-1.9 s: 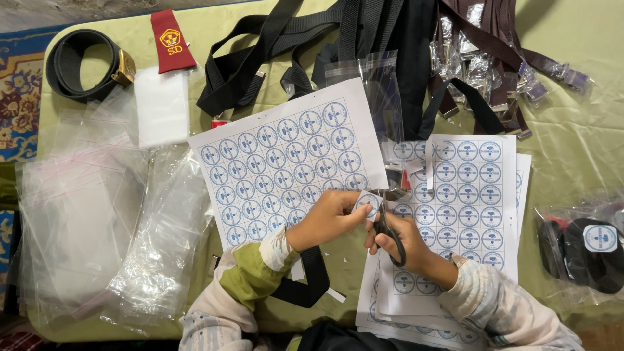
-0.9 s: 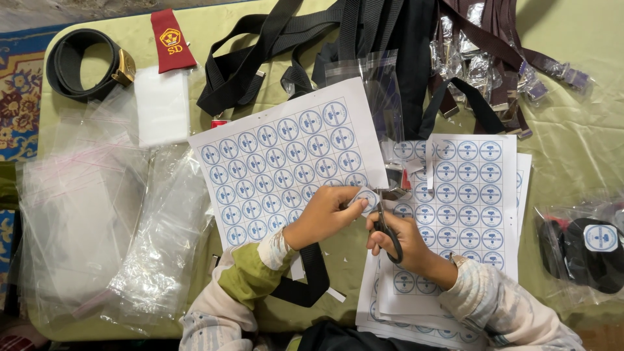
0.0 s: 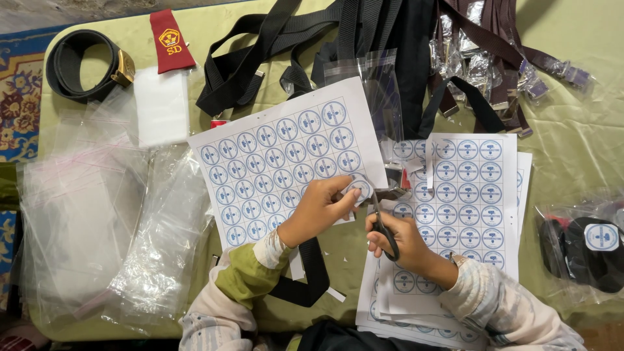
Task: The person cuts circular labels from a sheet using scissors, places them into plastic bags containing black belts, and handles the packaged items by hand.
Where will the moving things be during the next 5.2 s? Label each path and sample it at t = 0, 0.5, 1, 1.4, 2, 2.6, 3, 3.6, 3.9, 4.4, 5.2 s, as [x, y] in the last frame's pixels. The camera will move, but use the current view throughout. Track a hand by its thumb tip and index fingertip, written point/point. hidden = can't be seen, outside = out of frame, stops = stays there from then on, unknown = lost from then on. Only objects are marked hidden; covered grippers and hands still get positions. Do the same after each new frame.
small round blue-and-white label: [359, 190] [361, 199] [364, 208] [365, 208] [362, 204] [359, 201] [354, 196] [364, 198] [365, 206] [367, 207] [362, 201]
left hand: [358, 192]/[355, 202] [358, 192]/[356, 202] [364, 202]/[348, 213] [365, 202]/[349, 215] [360, 198]/[352, 207] [360, 204]/[354, 200] [360, 201]/[358, 193] [359, 201]/[351, 205] [363, 203]/[352, 212] [364, 207]/[350, 216] [356, 199]/[351, 204]

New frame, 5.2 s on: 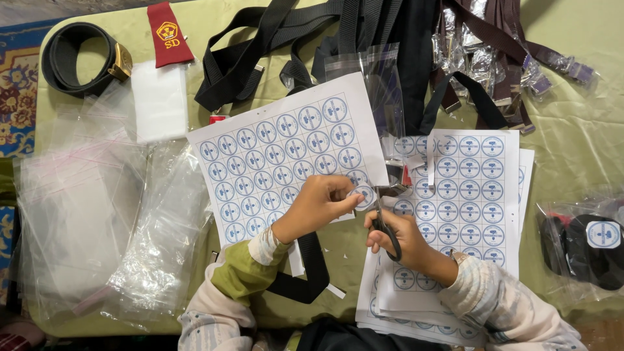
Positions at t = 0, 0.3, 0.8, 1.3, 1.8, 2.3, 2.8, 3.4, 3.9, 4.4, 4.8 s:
black-handled scissors: [381, 221] [380, 220] [378, 219] [379, 222] [380, 222] [380, 222] [377, 221] [468, 142] stops
small round blue-and-white label: [363, 198] [362, 197] [356, 194] [360, 199] [366, 207] [362, 200] [356, 197] [360, 184] hidden hidden hidden
clear plastic bag with a coiled black belt: [392, 161] [392, 161] [392, 161] [392, 161] [392, 161] [392, 161] [392, 161] [392, 161] [392, 171] [382, 172] [366, 198]
label sheet with a cut-out corner: [287, 163] [287, 163] [287, 163] [287, 163] [287, 163] [287, 163] [287, 163] [287, 163] [287, 163] [271, 162] [236, 169]
left hand: [357, 196]/[352, 201] [358, 195]/[353, 201] [354, 200]/[353, 191] [363, 196]/[359, 195] [367, 204]/[363, 202] [362, 199]/[359, 198] [359, 194]/[355, 193] [354, 181]/[360, 175] [370, 201]/[370, 195] [355, 206]/[365, 183] [354, 184]/[336, 163]
right hand: [370, 231]/[366, 228] [369, 232]/[366, 228] [367, 233]/[366, 229] [369, 241]/[362, 230] [373, 234]/[366, 230] [369, 233]/[365, 230] [366, 236]/[364, 232] [461, 166]/[480, 141] [451, 164]/[458, 148] [391, 203]/[392, 201] [382, 254]/[383, 251]

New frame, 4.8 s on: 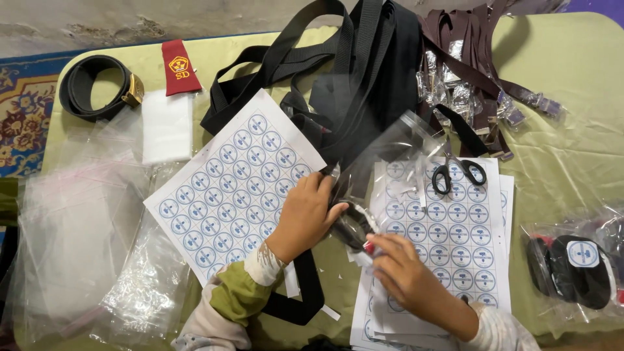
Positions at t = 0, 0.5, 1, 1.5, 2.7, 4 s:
small round blue-and-white label: hidden [520, 210] [454, 250] [442, 211] [417, 215] [383, 185]
clear plastic bag with a coiled black belt: [359, 219] [364, 233] [368, 237] [369, 220] [365, 203] [364, 203]
left hand: [347, 205]/[330, 185] [354, 209]/[350, 204] [367, 224]/[366, 199] [353, 203]/[359, 182] [345, 206]/[356, 186] [342, 205]/[358, 180]
right hand: [375, 274]/[376, 270] [513, 216]/[520, 204] [459, 258]/[432, 241] [457, 230]/[431, 210] [422, 220]/[405, 199] [400, 203]/[377, 189]

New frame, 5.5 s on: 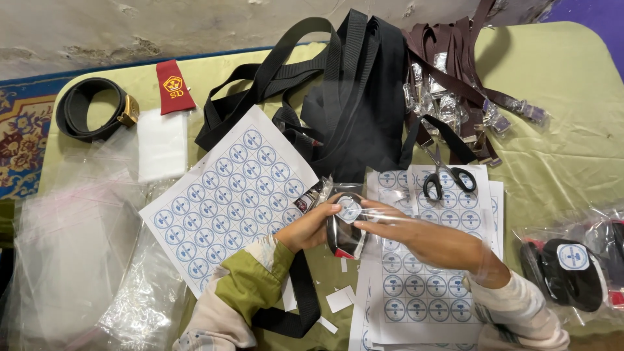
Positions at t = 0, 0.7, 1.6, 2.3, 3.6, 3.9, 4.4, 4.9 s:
small round blue-and-white label: [348, 209] [351, 205] [312, 187] [332, 204] [341, 217] [340, 210] [338, 207] hidden
clear plastic bag with a coiled black belt: [354, 223] [356, 223] [341, 198] [362, 188] [361, 197] [362, 190] [358, 186] [363, 207]
left hand: [339, 204]/[352, 195] [341, 209]/[360, 195] [306, 189]/[334, 170] [319, 197]/[328, 170] [325, 185]/[328, 184] [324, 188]/[325, 188] [313, 184]/[316, 186] [310, 215]/[308, 210]
right hand: [404, 237]/[345, 220] [408, 233]/[359, 204] [477, 176]/[465, 164] [405, 189]/[407, 191] [402, 186]/[403, 190] [415, 183]/[415, 188] [416, 181]/[416, 185] [436, 212]/[436, 203]

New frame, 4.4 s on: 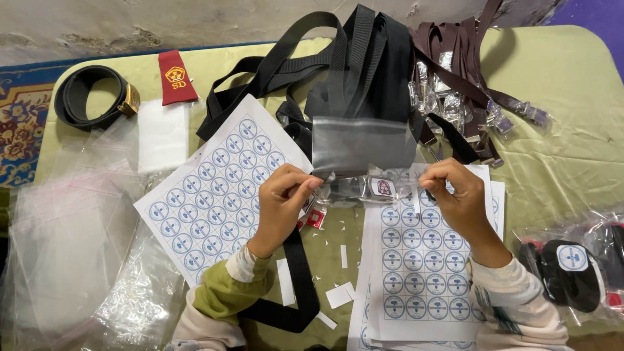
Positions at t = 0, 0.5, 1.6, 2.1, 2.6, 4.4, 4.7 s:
small round blue-and-white label: [341, 203] hidden [362, 218] [353, 209] [346, 215] hidden [623, 145]
clear plastic bag with a coiled black belt: [362, 182] [368, 203] [383, 206] [375, 191] [367, 194] hidden [620, 162]
left hand: [317, 179]/[320, 181] [314, 210]/[312, 205] [355, 230]/[323, 165] [348, 228]/[350, 181] [352, 229]/[351, 198] [352, 218]/[365, 197] [354, 219]/[366, 201]
right hand: [420, 179]/[420, 183] [441, 210]/[440, 201] [457, 178]/[444, 157] [400, 219]/[425, 150] [390, 227]/[414, 157] unknown

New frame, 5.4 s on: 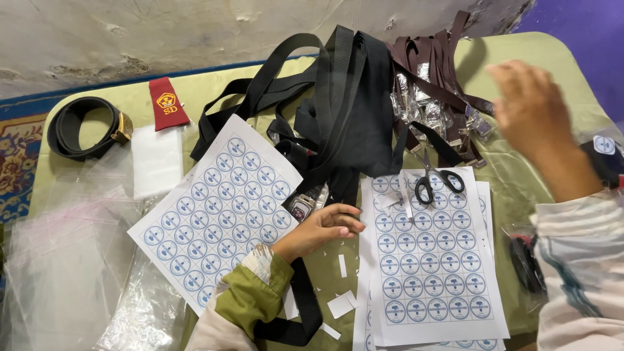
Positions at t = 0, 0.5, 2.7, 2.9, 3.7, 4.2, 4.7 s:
long black belt with a wrapped buckle and red tag: hidden [330, 151] [333, 252] [344, 245] [344, 254] [344, 242] [348, 252]
left hand: [349, 231]/[358, 215] [347, 233]/[357, 210] [43, 231]/[40, 230] [42, 230]/[45, 234] [92, 247]/[64, 249] [102, 245]/[87, 253] [217, 216]/[199, 200]
right hand: [499, 100]/[492, 68] [324, 172]/[324, 172] unknown

